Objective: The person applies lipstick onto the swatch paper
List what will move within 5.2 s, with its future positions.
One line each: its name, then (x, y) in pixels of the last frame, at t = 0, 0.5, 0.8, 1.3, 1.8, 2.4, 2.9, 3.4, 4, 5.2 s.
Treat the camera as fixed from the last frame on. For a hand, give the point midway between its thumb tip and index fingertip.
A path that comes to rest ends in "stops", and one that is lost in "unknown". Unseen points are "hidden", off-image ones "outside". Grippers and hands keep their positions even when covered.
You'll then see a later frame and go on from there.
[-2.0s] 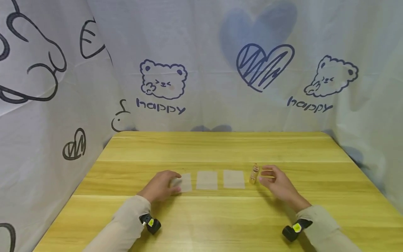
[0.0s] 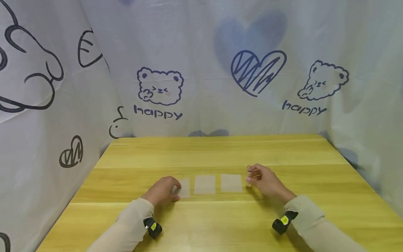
red lipstick in silver tube: (249, 177) (247, 175) (244, 173) (236, 177) (229, 179) (224, 180) (218, 181) (215, 180) (215, 181) (223, 177)
clear lipstick cap: (250, 171) (245, 169) (240, 168) (230, 171) (224, 176) (216, 178) (211, 179) (207, 180) (207, 181) (205, 183)
left hand: (181, 189) (181, 190) (184, 186) (193, 181) (199, 177) (203, 174) (207, 177) (209, 178) (209, 179) (204, 181)
right hand: (243, 172) (238, 170) (235, 171) (228, 174) (223, 177) (217, 177) (215, 177) (214, 179) (214, 180) (221, 176)

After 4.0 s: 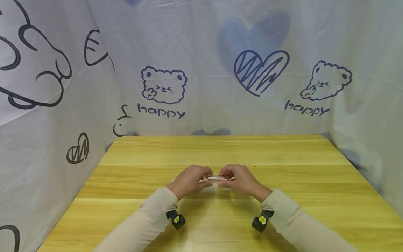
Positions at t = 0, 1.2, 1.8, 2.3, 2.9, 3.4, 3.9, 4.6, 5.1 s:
red lipstick in silver tube: (218, 179) (225, 175) (229, 173) (229, 173) (229, 174) (228, 174) (227, 175) stops
clear lipstick cap: (210, 178) (208, 181) (208, 183) (209, 184) (209, 188) (209, 194) (209, 198) stops
left hand: (211, 178) (206, 179) (207, 182) (207, 184) (207, 188) (207, 193) (208, 196) (207, 199) (210, 186)
right hand: (216, 178) (224, 174) (227, 173) (226, 173) (226, 173) (225, 174) stops

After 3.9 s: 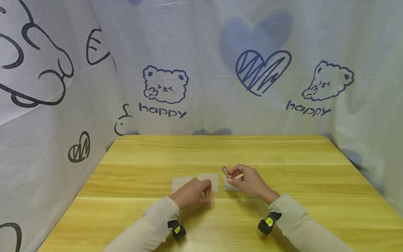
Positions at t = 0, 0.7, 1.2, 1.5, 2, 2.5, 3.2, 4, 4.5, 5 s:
red lipstick in silver tube: (229, 175) (228, 176) (226, 175) (224, 173) (220, 172) (218, 168) (219, 167) stops
left hand: (209, 195) (208, 199) (211, 186) (213, 174) (215, 166) (213, 161) stops
right hand: (225, 175) (224, 177) (223, 174) (222, 173) (218, 171) (216, 169) (220, 163) stops

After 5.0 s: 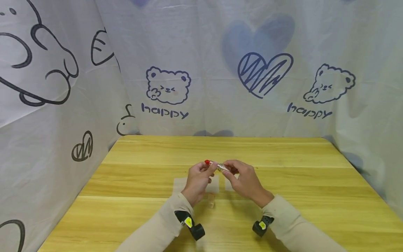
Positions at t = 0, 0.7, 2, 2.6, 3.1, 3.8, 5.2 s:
red lipstick in silver tube: (218, 166) (215, 165) (208, 168) (206, 169) (203, 170) (199, 172) (199, 175)
left hand: (214, 162) (204, 166) (185, 182) (185, 184) (188, 182) (186, 181) (185, 181)
right hand: (220, 166) (217, 165) (209, 167) (207, 167) (203, 168) (199, 169) (198, 171)

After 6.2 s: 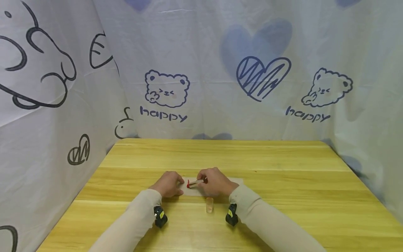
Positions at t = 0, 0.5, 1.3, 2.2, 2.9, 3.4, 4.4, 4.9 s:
red lipstick in silver tube: (198, 183) (197, 186) (198, 182) (211, 175) (217, 176) stops
left hand: (184, 185) (183, 185) (183, 185) (187, 184) (199, 183) (202, 185) stops
right hand: (196, 180) (196, 183) (199, 178) (211, 171) (216, 172) stops

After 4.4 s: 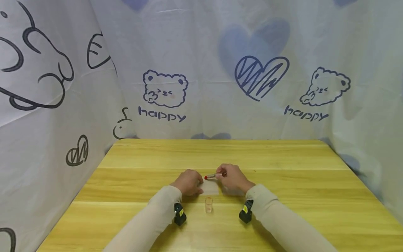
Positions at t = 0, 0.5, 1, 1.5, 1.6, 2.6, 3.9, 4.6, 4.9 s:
red lipstick in silver tube: (215, 176) (215, 177) (216, 178) (216, 179) (216, 179) (215, 185) (231, 172) (239, 172) (240, 174)
left hand: (202, 184) (202, 184) (202, 184) (202, 184) (202, 184) (202, 184) (214, 181) (223, 186) (224, 190)
right hand: (214, 172) (214, 173) (214, 174) (214, 175) (214, 176) (215, 179) (229, 168) (237, 168) (237, 170)

